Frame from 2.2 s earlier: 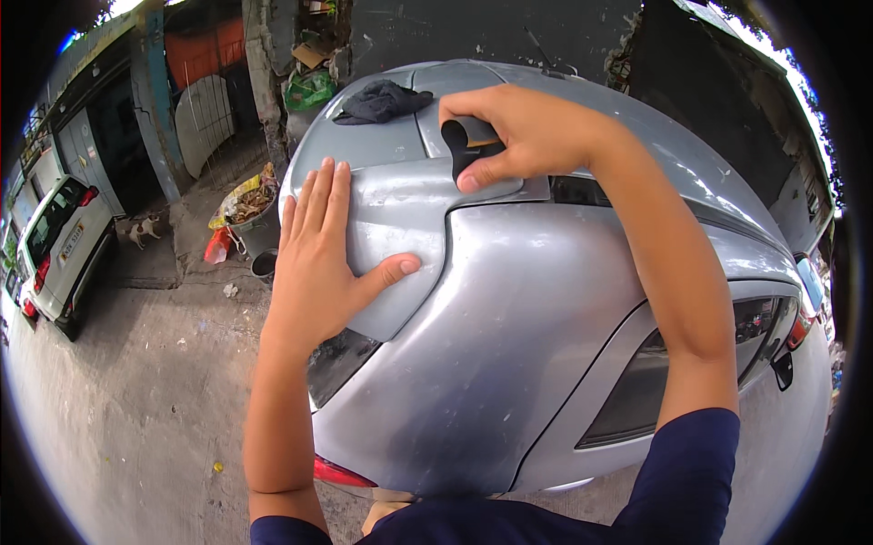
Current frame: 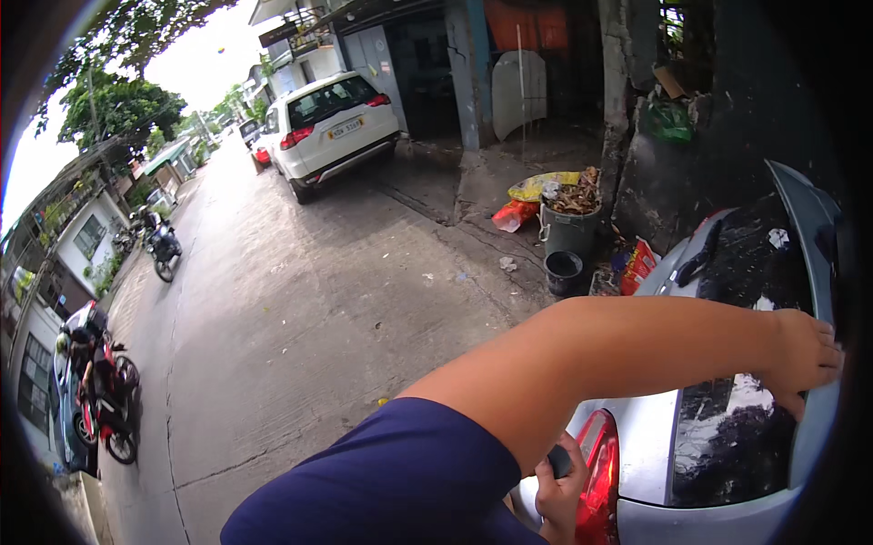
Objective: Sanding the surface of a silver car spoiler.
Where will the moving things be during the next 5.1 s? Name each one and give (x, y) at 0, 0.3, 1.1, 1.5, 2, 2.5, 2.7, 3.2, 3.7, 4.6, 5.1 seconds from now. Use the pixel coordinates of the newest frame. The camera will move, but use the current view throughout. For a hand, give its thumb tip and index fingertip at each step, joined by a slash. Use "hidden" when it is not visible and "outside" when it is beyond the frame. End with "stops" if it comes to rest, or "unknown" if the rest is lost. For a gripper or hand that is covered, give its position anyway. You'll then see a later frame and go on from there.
folded black sandpaper: (559, 462) (561, 420) hidden (810, 412) (820, 393) hidden hidden hidden hidden hidden hidden
right hand: (540, 455)/(544, 429) (557, 439)/(565, 408) unknown

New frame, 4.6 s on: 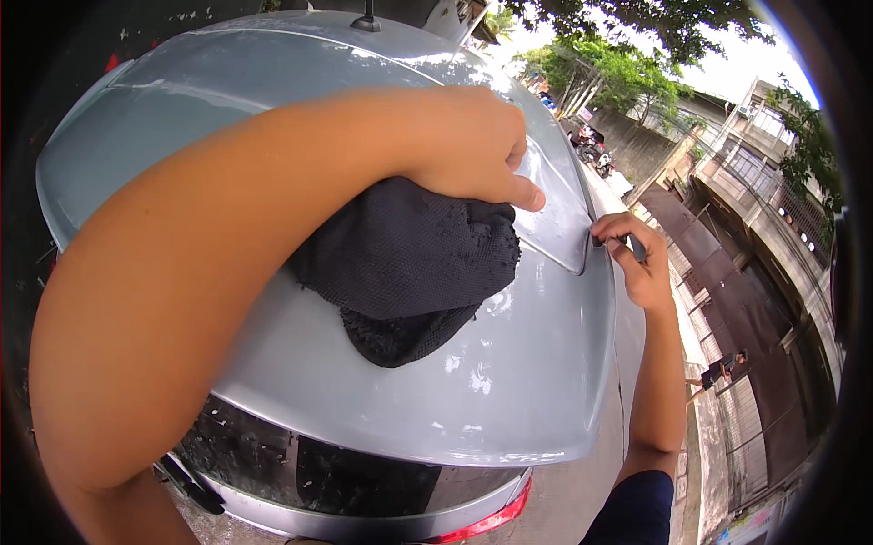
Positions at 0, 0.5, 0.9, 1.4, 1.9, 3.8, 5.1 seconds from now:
folded black sandpaper: (621, 243) (621, 252) (623, 309) (619, 314) (625, 268) (623, 306) (602, 259)
left hand: (530, 212)/(484, 168) (535, 215)/(485, 170) (537, 213)/(488, 168) (522, 255)/(479, 175) (520, 245)/(476, 177) (492, 260)/(459, 199) (480, 260)/(449, 196)
right hand: (614, 254)/(605, 245) (613, 251)/(606, 243) (615, 314)/(605, 305) (615, 317)/(604, 304) (612, 264)/(604, 255) (608, 297)/(600, 286) (582, 262)/(582, 258)

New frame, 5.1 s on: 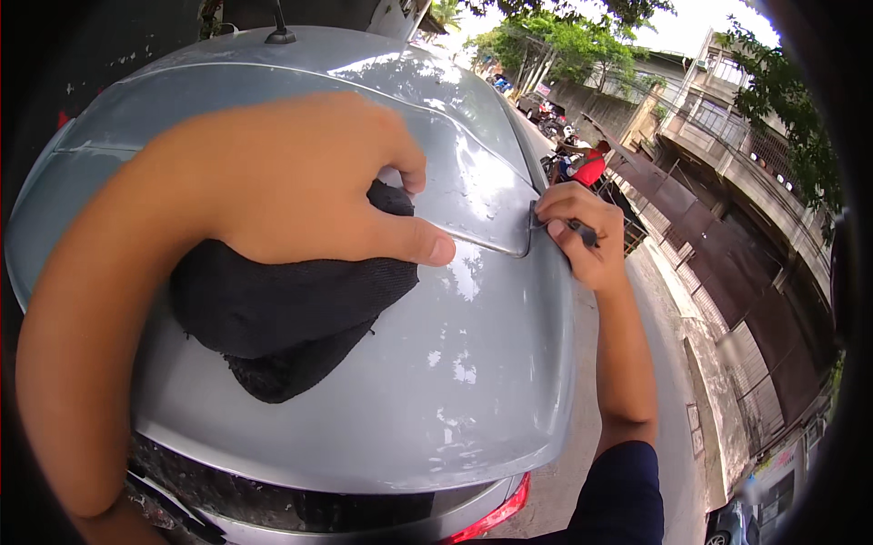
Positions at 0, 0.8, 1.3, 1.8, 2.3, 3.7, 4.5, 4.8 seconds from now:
folded black sandpaper: (570, 228) (609, 247) (524, 326) (527, 316) (517, 331) (591, 441) (559, 473) (545, 491)
dark crumpled cloth: (291, 302) (291, 302) (291, 302) (291, 302) (291, 302) (401, 365) (548, 423) (533, 239)
left hand: (425, 248)/(387, 187) (400, 257)/(381, 189) (456, 290)/(478, 245) (439, 427)/(483, 354) (457, 489)/(477, 429) (422, 394)/(411, 325) (526, 414)/(530, 384) (517, 237)/(502, 200)
right hand: (549, 234)/(548, 230) (593, 225)/(588, 210) (521, 341)/(512, 311) (521, 339)/(511, 312) (531, 324)/(514, 301) (593, 459)/(568, 440) (586, 466)/(554, 460) (574, 482)/(542, 476)

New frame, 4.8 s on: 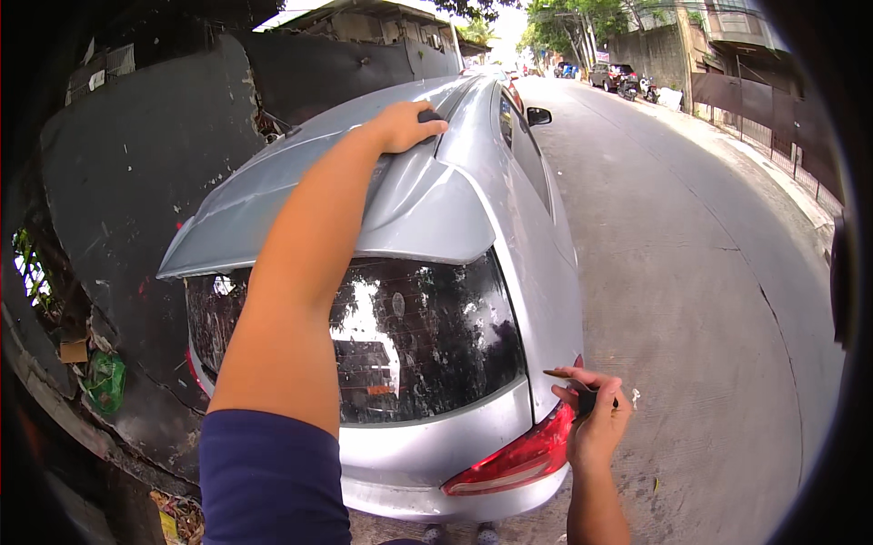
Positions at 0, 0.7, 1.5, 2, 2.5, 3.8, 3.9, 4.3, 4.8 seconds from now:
folded black sandpaper: (580, 394) (530, 414) (538, 436) (529, 415) (412, 237) (402, 240) (409, 235) (343, 233) (319, 230)
dark crumpled cloth: (428, 120) (302, 169) stops
left hand: (442, 130)/(431, 118) (440, 154)/(434, 132) (421, 224)/(402, 178) (439, 279)/(462, 230) (272, 276)/(280, 245) (273, 275)/(262, 246) (270, 274)/(258, 247) (263, 272)/(253, 248) (264, 269)/(252, 248)
right hand: (620, 378)/(578, 374) (555, 399)/(523, 393) (565, 419)/(533, 419) (538, 411)/(521, 397) (404, 273)/(411, 231) (389, 216)/(403, 225) (388, 215)/(413, 212) (334, 247)/(350, 228) (319, 254)/(335, 236)

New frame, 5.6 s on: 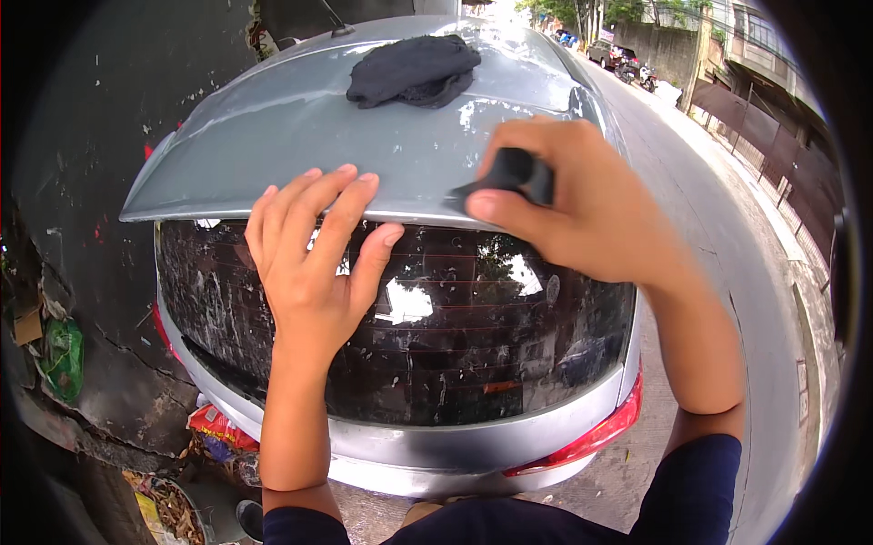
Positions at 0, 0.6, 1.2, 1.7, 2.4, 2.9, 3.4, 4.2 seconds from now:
folded black sandpaper: (502, 178) (434, 170) (654, 216) (647, 214) (553, 216) (579, 153) (557, 131) (507, 114)
left hand: (386, 224)/(368, 180) (396, 222)/(367, 177) (504, 278)/(501, 214) (600, 285)/(613, 226) (307, 122)/(272, 112) (262, 97)/(249, 105) (200, 151)/(214, 142) (224, 148)/(215, 142)
right hand: (475, 204)/(492, 176) (427, 194)/(458, 173) (617, 218)/(628, 214) (621, 217)/(630, 214) (553, 239)/(559, 181) (576, 178)/(597, 150) (557, 141)/(575, 129) (514, 131)/(525, 107)

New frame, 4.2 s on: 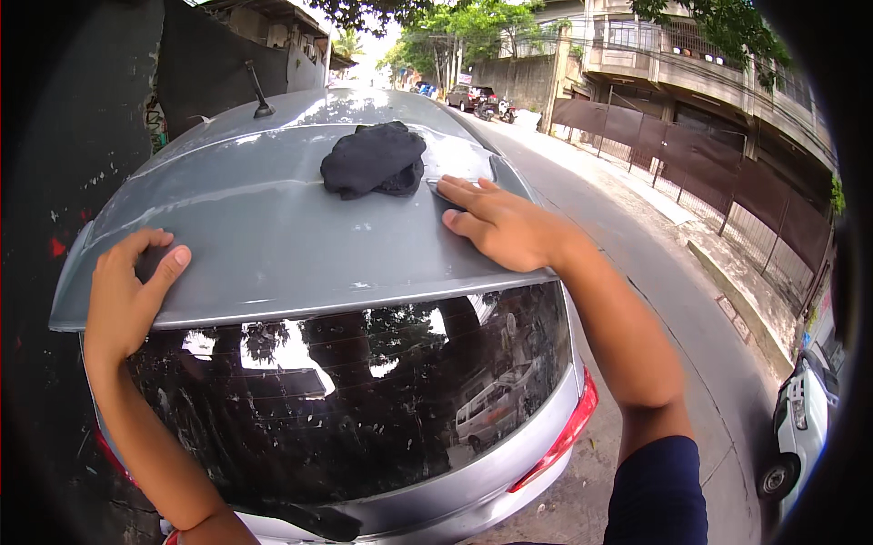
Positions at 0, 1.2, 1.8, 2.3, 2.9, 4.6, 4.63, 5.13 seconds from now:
folded black sandpaper: (446, 195) (440, 213) (464, 271) (457, 273) (469, 275) (552, 278) (561, 285) (447, 313)
left hand: (181, 250)/(159, 243) (206, 241)/(173, 228) (193, 280)/(177, 250) (178, 295)/(165, 259) (172, 287)/(167, 257) (163, 304)/(151, 262) (173, 300)/(160, 259) (164, 299)/(156, 259)
right hand: (461, 211)/(455, 185) (448, 247)/(441, 210) (486, 293)/(464, 251) (532, 302)/(463, 272) (548, 319)/(487, 269) (564, 332)/(528, 273) (573, 325)/(542, 270) (497, 356)/(474, 279)

